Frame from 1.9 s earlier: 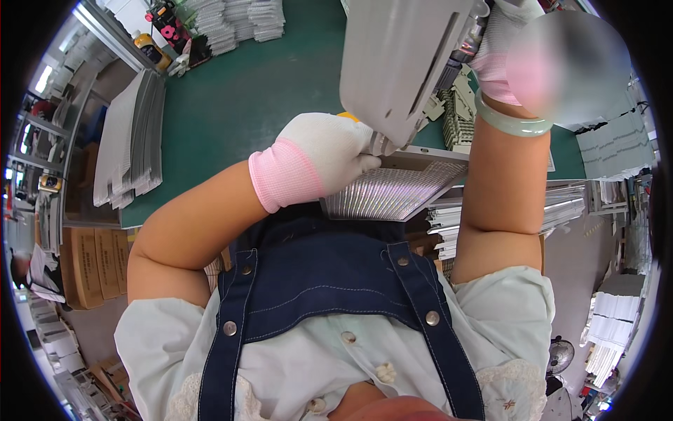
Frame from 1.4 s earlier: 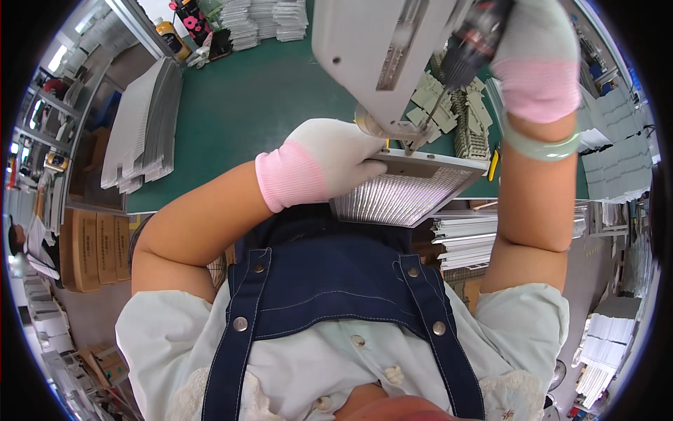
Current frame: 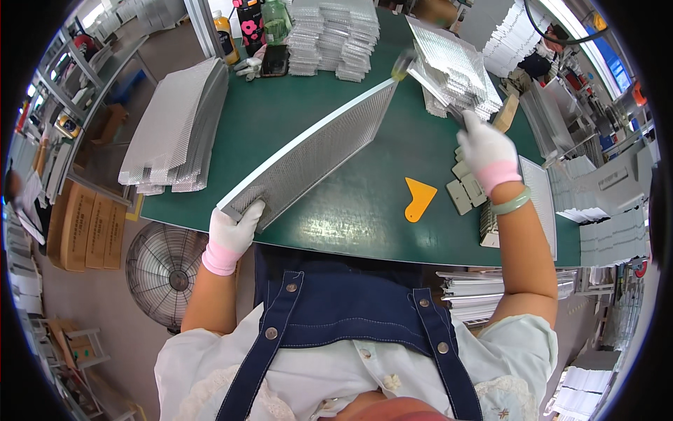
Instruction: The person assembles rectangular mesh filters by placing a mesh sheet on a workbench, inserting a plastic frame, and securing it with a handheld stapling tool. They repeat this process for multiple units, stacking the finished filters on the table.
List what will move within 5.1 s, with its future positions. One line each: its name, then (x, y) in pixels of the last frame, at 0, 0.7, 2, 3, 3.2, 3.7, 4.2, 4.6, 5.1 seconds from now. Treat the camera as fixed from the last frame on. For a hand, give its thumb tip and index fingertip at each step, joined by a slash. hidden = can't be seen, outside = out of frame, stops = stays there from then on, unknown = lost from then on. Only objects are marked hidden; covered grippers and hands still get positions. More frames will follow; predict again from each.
framed mesh filter: (316, 153) (328, 181) (546, 211) (539, 208) stops
small black-handled mallet: (440, 97) (406, 128) (430, 148) stops
fine notched mesh sheet: (166, 121) (166, 121) (166, 121) (179, 113) (170, 120) (167, 129) (180, 123) (285, 123) (325, 173)
left hand: (258, 206)/(256, 189) (344, 259)/(362, 231) (428, 264)/(429, 241) (155, 165)/(139, 156) (150, 170)/(127, 159) (138, 168)/(130, 157) (202, 161)/(186, 124) (315, 165)/(316, 149) (320, 22)/(299, 21)
right hand: (465, 129)/(472, 115) (420, 160)/(424, 149) (551, 250)/(549, 246) (505, 222)/(510, 211) (438, 272)/(432, 255) (403, 322)/(396, 351) (371, 235)/(366, 216) (397, 218)/(407, 196) (366, 231)/(376, 210)

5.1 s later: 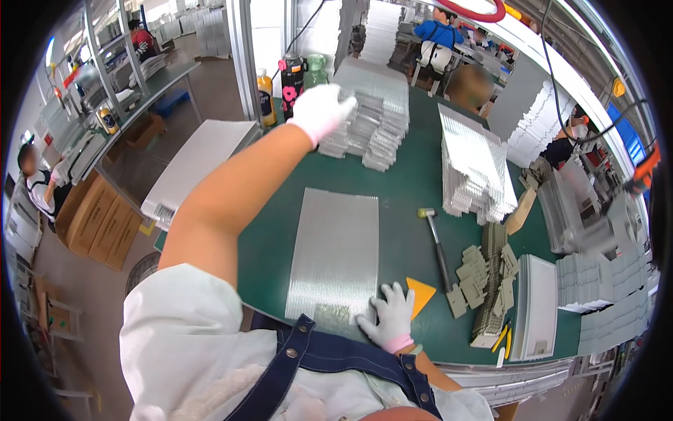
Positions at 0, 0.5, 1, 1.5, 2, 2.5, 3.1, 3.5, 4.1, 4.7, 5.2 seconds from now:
shiny notched mesh sheet: (373, 82) (377, 74) (377, 69) (373, 23) (398, 176) (342, 261) (338, 259) (338, 257) (340, 252) (345, 252) (345, 252)
left hand: (355, 110)/(336, 104) (358, 81)/(342, 68) (355, 43)/(353, 45) (355, 17)/(352, 8) (318, 222)/(323, 181) (311, 269)/(289, 251) (310, 270)/(292, 259) (308, 269)/(290, 259) (310, 260)/(311, 236) (312, 278)/(313, 239) (313, 281)/(311, 241)
right hand: (361, 320)/(375, 303) (357, 325)/(373, 302) (357, 324)/(373, 301) (356, 323)/(372, 301) (440, 280)/(434, 240) (373, 287)/(395, 270) (365, 288)/(388, 273) (365, 288)/(387, 274) (360, 289)/(375, 263) (475, 166)/(479, 166) (491, 183)/(505, 187)

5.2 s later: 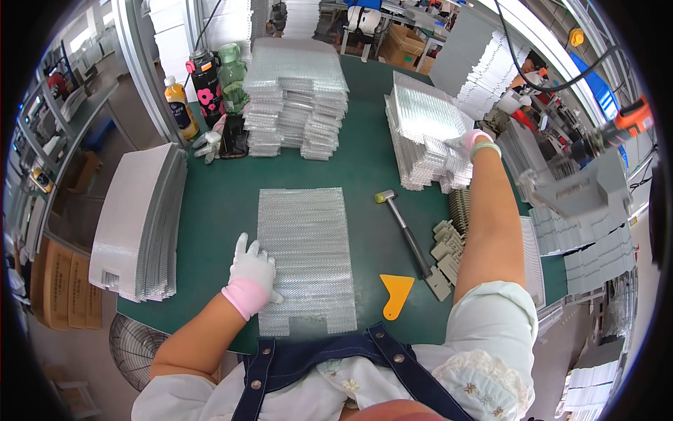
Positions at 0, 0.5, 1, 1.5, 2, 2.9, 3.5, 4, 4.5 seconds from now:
shiny notched mesh sheet: (429, 111) (433, 115) (443, 63) (320, 296) (299, 283) (302, 279) (299, 281) (304, 276) (323, 287)
left hand: (281, 301)/(267, 257) (279, 300)/(266, 257) (277, 299)/(262, 262) (289, 292)/(248, 253) (283, 291)/(250, 278) (286, 292)/(255, 282) (295, 310)/(309, 302) (292, 313)/(306, 291) (295, 334)/(292, 302)
right hand: (448, 145)/(463, 145) (446, 147)/(464, 145) (465, 114)/(476, 97) (384, 289)/(389, 281) (341, 292)/(363, 280) (342, 296)/(364, 285) (329, 309)/(317, 296) (329, 316)/(318, 302) (407, 273)/(410, 262)

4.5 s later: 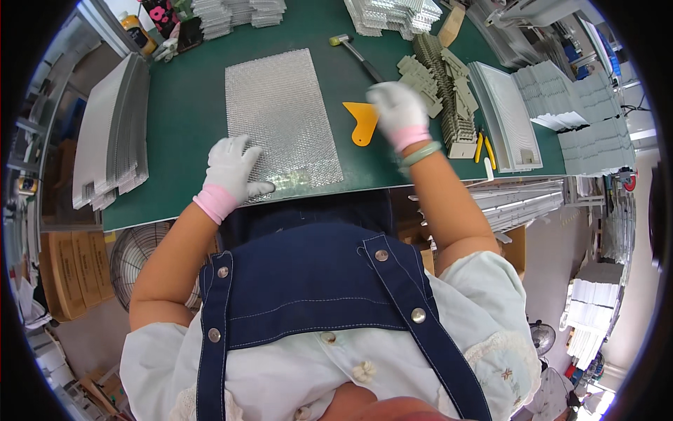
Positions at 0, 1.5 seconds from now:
shiny notched mesh sheet: (281, 118) (282, 144)
left hand: (264, 183)/(256, 148) (272, 198)/(275, 199)
right hand: (371, 97)/(373, 89) (311, 208)/(305, 201)

